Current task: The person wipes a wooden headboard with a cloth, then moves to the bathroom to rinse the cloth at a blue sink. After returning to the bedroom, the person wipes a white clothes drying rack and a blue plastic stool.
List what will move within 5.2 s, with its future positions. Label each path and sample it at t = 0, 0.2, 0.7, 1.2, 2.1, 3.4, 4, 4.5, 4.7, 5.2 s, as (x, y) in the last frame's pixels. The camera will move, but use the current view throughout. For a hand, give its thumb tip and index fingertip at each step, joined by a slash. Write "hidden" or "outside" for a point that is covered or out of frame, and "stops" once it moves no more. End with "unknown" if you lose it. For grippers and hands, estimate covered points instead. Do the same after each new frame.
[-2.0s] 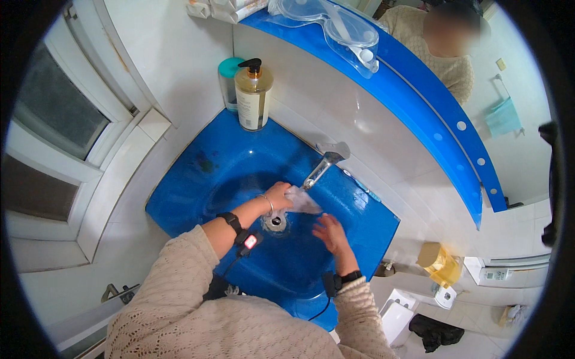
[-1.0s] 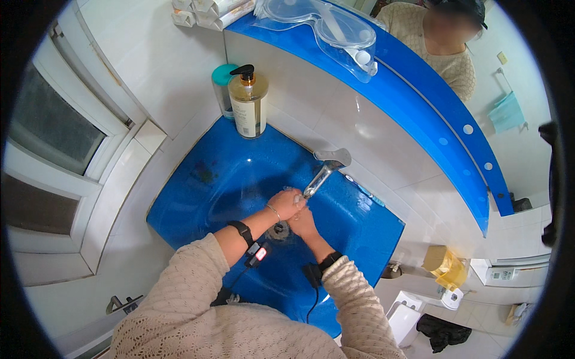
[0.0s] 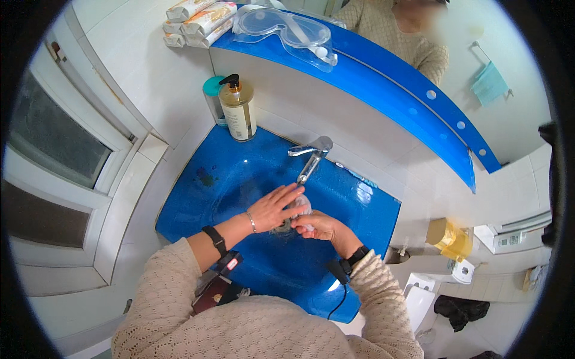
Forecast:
pale pink cloth: (303, 210) (300, 221) hidden hidden hidden (318, 242) (308, 235) (255, 321) (217, 336) outside
left hand: (283, 212)/(305, 198) (290, 221)/(311, 199) (300, 226)/(320, 212) (293, 214)/(291, 207) (286, 219)/(288, 209) (272, 224)/(269, 203) (271, 245)/(272, 241) (233, 318)/(246, 300) (202, 342)/(214, 329) outside
right hand: (293, 222)/(292, 223) (294, 230)/(300, 220) (296, 233)/(300, 230) (301, 219)/(300, 213) (292, 228)/(294, 224) (311, 246)/(321, 230) (331, 235)/(332, 226) (245, 315)/(236, 311) (218, 341)/(216, 335) outside

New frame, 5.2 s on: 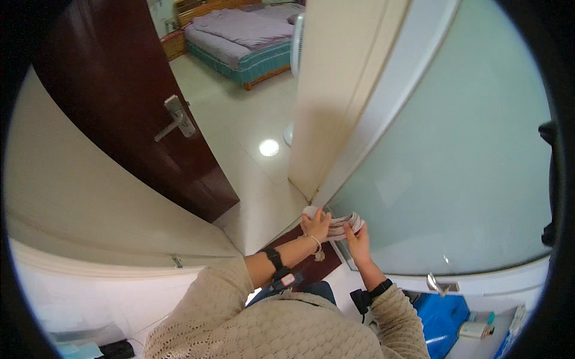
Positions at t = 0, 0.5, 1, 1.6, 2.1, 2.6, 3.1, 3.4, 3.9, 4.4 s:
pale pink cloth: (338, 224) (283, 162) (245, 127) (214, 136) (208, 128) (207, 116) (200, 113) (201, 83) (208, 49) (206, 38)
left hand: (334, 215)/(322, 209) (279, 148)/(285, 154) (242, 120)/(244, 122) (221, 134)/(219, 136) (211, 129)/(210, 132) (204, 120)/(201, 127) (186, 123)/(187, 128) (190, 80)/(192, 84) (206, 47)/(207, 48) (204, 37)/(202, 39)
right hand: (346, 228)/(351, 221) (284, 169)/(281, 153) (248, 125)/(245, 134) (211, 132)/(209, 130) (213, 124)/(205, 126) (205, 106)/(203, 111) (205, 95)/(201, 100) (207, 71)/(207, 78) (212, 48)/(211, 50) (211, 35)/(210, 37)

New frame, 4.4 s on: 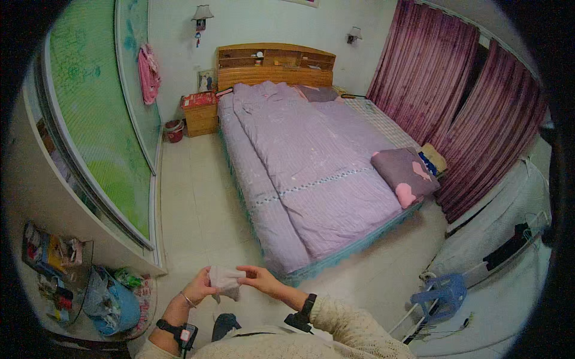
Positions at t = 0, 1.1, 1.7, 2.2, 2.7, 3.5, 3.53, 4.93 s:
pale pink cloth: (226, 281) (192, 151) (227, 125) (249, 130) (255, 131) (275, 207) (276, 218) (412, 298)
left hand: (220, 289)/(216, 269) (183, 146)/(194, 151) (225, 117)/(234, 123) (243, 124)/(248, 134) (253, 135)/(260, 139) (267, 210)/(273, 216) (268, 221)/(274, 227) (412, 296)/(411, 297)
right hand: (238, 281)/(235, 270) (193, 152)/(193, 146) (238, 125)/(237, 129) (239, 131)/(244, 132) (251, 125)/(259, 129) (281, 203)/(282, 201) (282, 213)/(283, 211) (412, 295)/(417, 299)

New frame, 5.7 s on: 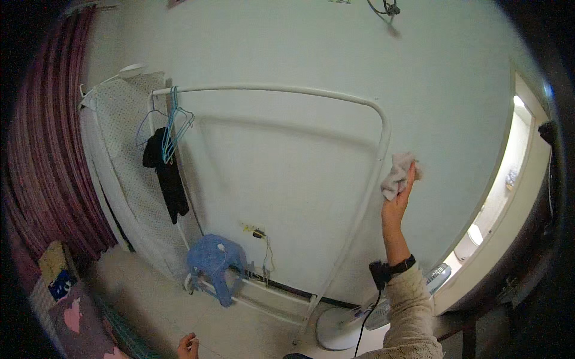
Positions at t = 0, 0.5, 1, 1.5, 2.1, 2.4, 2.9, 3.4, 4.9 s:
pale pink cloth: (399, 175) (378, 118) (391, 109) (265, 92) (385, 100) (340, 81) (216, 86) (218, 86) (233, 78)
bunch of blue and green hangers: (176, 128) (176, 128) (176, 128) (176, 128) (176, 128) (176, 128) (176, 128) (188, 124) (218, 100)
left hand: (197, 341)/(193, 333) (209, 300)/(210, 297) (229, 274)/(230, 272) (189, 273)/(191, 270) (179, 279)/(182, 279) (149, 219)/(152, 219) (135, 138)/(136, 127) (189, 115)/(192, 114) (129, 122)/(132, 103)
right hand: (393, 179)/(412, 164) (379, 111)/(382, 93) (385, 108)/(389, 97) (247, 89)/(255, 84) (384, 103)/(384, 86) (337, 78)/(343, 75) (213, 81)/(219, 74) (229, 90)/(212, 74) (227, 71)/(240, 68)

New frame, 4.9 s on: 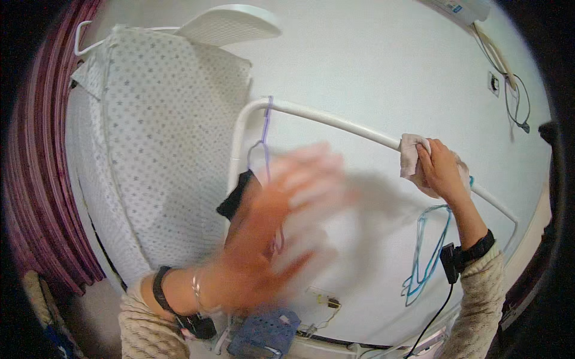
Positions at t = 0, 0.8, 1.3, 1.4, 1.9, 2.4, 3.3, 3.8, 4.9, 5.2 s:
pale pink cloth: (420, 162) (389, 147) (440, 160) (449, 141) (312, 113) (377, 168) (449, 169) (288, 105) (235, 183) (221, 233)
purple hanger: (267, 166) (336, 207) (384, 222) (388, 233) (335, 197) (387, 261) (458, 243) (465, 236) (463, 240) (463, 241)
black garment on a thin hanger: (239, 199) (284, 252) (354, 265) (358, 271) (327, 264) (327, 264) (426, 276) (410, 277) (403, 274) (402, 277)
left hand: (323, 238)/(342, 181) (337, 175)/(324, 136) (394, 176)/(371, 121) (423, 174)/(402, 129) (309, 110)/(316, 107) (376, 147)/(381, 152) (441, 173)/(459, 161) (277, 113)/(294, 88) (236, 192)/(235, 182) (233, 226)/(229, 216)
right hand: (420, 150)/(423, 149) (389, 149)/(387, 121) (448, 156)/(446, 135) (458, 140)/(452, 123) (389, 174)/(377, 178) (384, 202)/(367, 208) (467, 248)/(460, 234) (473, 253)/(471, 240) stops

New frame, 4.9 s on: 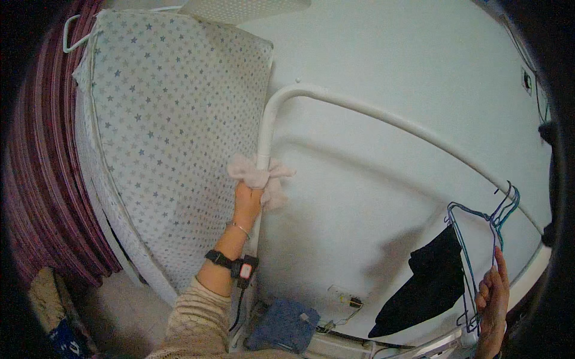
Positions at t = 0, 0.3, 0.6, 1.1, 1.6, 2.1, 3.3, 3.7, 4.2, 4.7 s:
pale pink cloth: (261, 178) (245, 228) (335, 83) (322, 78) (341, 87) (488, 187) (527, 217) (532, 244) (504, 266) (462, 308)
purple hanger: (490, 251) (490, 252) (490, 251) (489, 252) (488, 254) (479, 264) (467, 258) stops
black garment on a thin hanger: (427, 283) (425, 285) (426, 288) (429, 285) (434, 286) (434, 279) (444, 281) stops
left hand: (262, 187)/(261, 176) (257, 222)/(254, 211) (317, 104)/(332, 84) (330, 75)/(316, 77) (339, 96)/(326, 94) (480, 208)/(494, 192) (468, 164)/(463, 148) (454, 152)/(452, 135) unknown
right hand: (494, 267)/(498, 252) (496, 269)/(498, 254) (496, 275)/(498, 261) (489, 286)/(488, 271) (486, 291)/(487, 270) (480, 293)/(482, 270) (531, 218)/(534, 213) (533, 245)/(530, 247) (509, 262)/(512, 264) (466, 304)/(469, 306)

